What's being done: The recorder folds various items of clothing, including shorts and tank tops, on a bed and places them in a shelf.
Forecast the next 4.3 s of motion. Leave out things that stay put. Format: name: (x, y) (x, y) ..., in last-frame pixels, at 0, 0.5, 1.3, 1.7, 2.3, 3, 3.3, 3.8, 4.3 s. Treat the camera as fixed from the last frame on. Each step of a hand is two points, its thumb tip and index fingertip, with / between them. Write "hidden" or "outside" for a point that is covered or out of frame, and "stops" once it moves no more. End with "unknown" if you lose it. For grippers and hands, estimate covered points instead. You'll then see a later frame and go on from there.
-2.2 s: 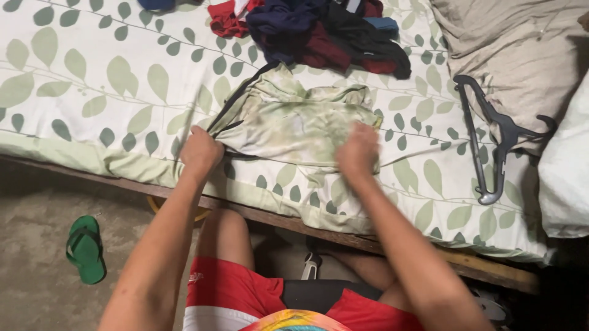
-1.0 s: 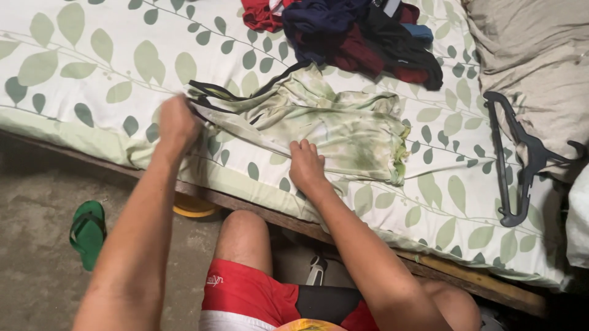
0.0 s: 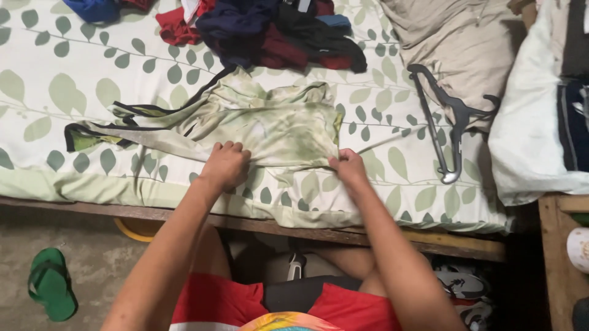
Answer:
green tie-dye tank top with black trim: (250, 124) (248, 128) (254, 129) (254, 131) (259, 139) (256, 129) (253, 131) (254, 134) (253, 128)
left hand: (244, 169)/(244, 162) (244, 173)/(239, 167) (241, 140)/(245, 118) (217, 136)/(215, 126) (212, 135)/(207, 129) (206, 129)/(195, 120) (202, 132)/(191, 115) (207, 126)/(200, 109) (259, 140)/(252, 120)
right hand: (329, 158)/(332, 156) (351, 163)/(346, 163) (350, 94)/(355, 85) (336, 133)/(341, 131) (341, 134)/(339, 131) (334, 168)/(333, 164) (347, 170)/(354, 169) (347, 134)/(355, 123) (279, 146)/(287, 128)

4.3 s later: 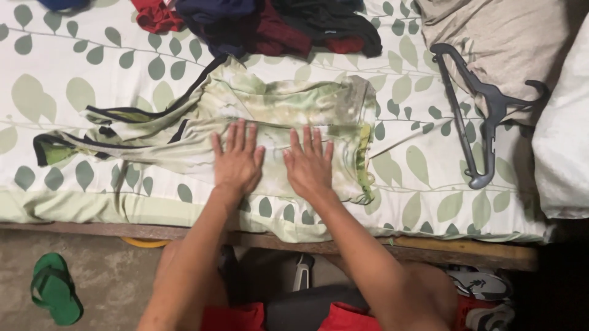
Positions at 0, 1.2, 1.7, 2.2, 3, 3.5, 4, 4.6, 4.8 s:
green tie-dye tank top with black trim: (253, 133) (268, 137) (248, 145) (236, 148) (221, 144) (220, 142) (230, 143) (236, 151) (241, 149)
left hand: (261, 147)/(251, 123) (213, 82)/(214, 78) (196, 138)/(198, 132) (175, 136)/(166, 128) (23, 95)/(18, 92) (143, 97)/(126, 74) (195, 157)/(174, 143) (193, 161)/(169, 146) (220, 155)/(203, 131)
right hand: (284, 153)/(293, 131) (366, 96)/(360, 91) (368, 159)/(364, 152) (273, 168)/(278, 160) (219, 190)/(218, 145) (221, 188)/(220, 142) (283, 186)/(288, 167) (341, 198)/(342, 190) (348, 189)/(349, 188)

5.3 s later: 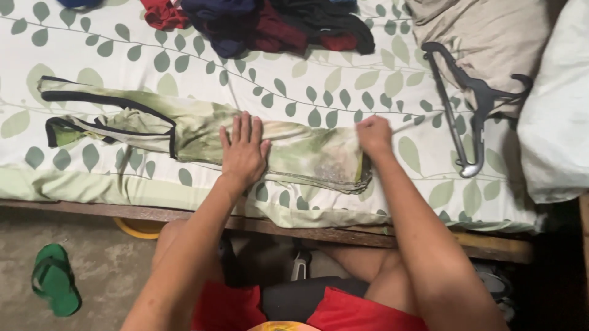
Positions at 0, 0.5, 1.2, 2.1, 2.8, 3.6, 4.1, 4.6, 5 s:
green tie-dye tank top with black trim: (221, 136) (223, 141) (220, 139) (204, 135) (201, 132) (235, 135) (259, 137) (250, 139) (250, 138)
left hand: (267, 141)/(256, 118) (214, 119)/(208, 106) (271, 144)/(269, 123) (286, 134)/(285, 138) (265, 157)/(251, 141) (328, 162)/(317, 145) (326, 156)/(304, 146) (298, 148)/(290, 137) (323, 154)/(323, 126)
right hand: (362, 123)/(366, 127) (326, 125)/(331, 120) (353, 135)/(372, 126) (306, 138)/(301, 135) (293, 151)/(304, 151) (332, 150)/(336, 154) (347, 163)/(352, 165) (339, 161)/(350, 166) (349, 136)/(360, 130)

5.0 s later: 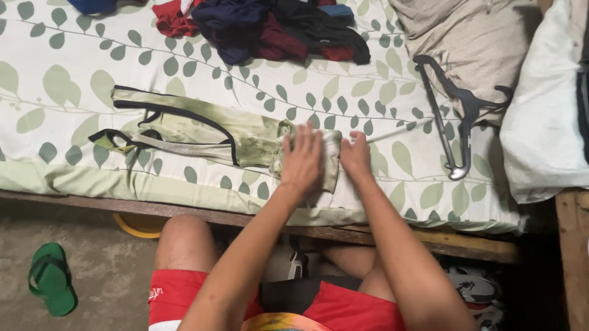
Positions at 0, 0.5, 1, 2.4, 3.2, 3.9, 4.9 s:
green tie-dye tank top with black trim: (248, 138) (252, 139) (245, 139) (257, 144) (248, 151) (254, 149) (256, 147)
left hand: (317, 155)/(317, 129) (319, 153)/(308, 130) (334, 157)/(317, 125) (210, 143)/(215, 133) (295, 166)/(291, 141) (240, 139)/(231, 118) (239, 140)/(236, 133)
right hand: (342, 140)/(352, 135) (341, 134)/(345, 133) (321, 138)/(322, 143) (300, 149)/(302, 149) (301, 127)/(305, 120) (273, 146)/(285, 127) (273, 147)/(289, 125)

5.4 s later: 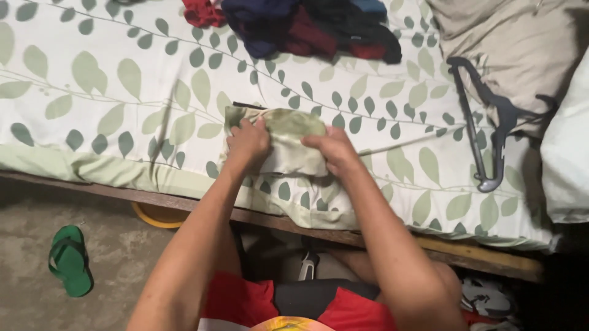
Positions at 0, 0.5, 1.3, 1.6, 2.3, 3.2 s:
green tie-dye tank top with black trim: (283, 143) (314, 93) (305, 145) (308, 144) (307, 151) outside
left hand: (261, 119)/(247, 120) (259, 83)/(295, 83) (272, 185)/(267, 176) (271, 155)/(258, 143) (298, 112)/(294, 115) outside
right hand: (303, 138)/(303, 132) (309, 137)/(295, 126) (320, 190)/(331, 198) (333, 165)/(345, 159) (324, 115)/(332, 116) (376, 8)/outside

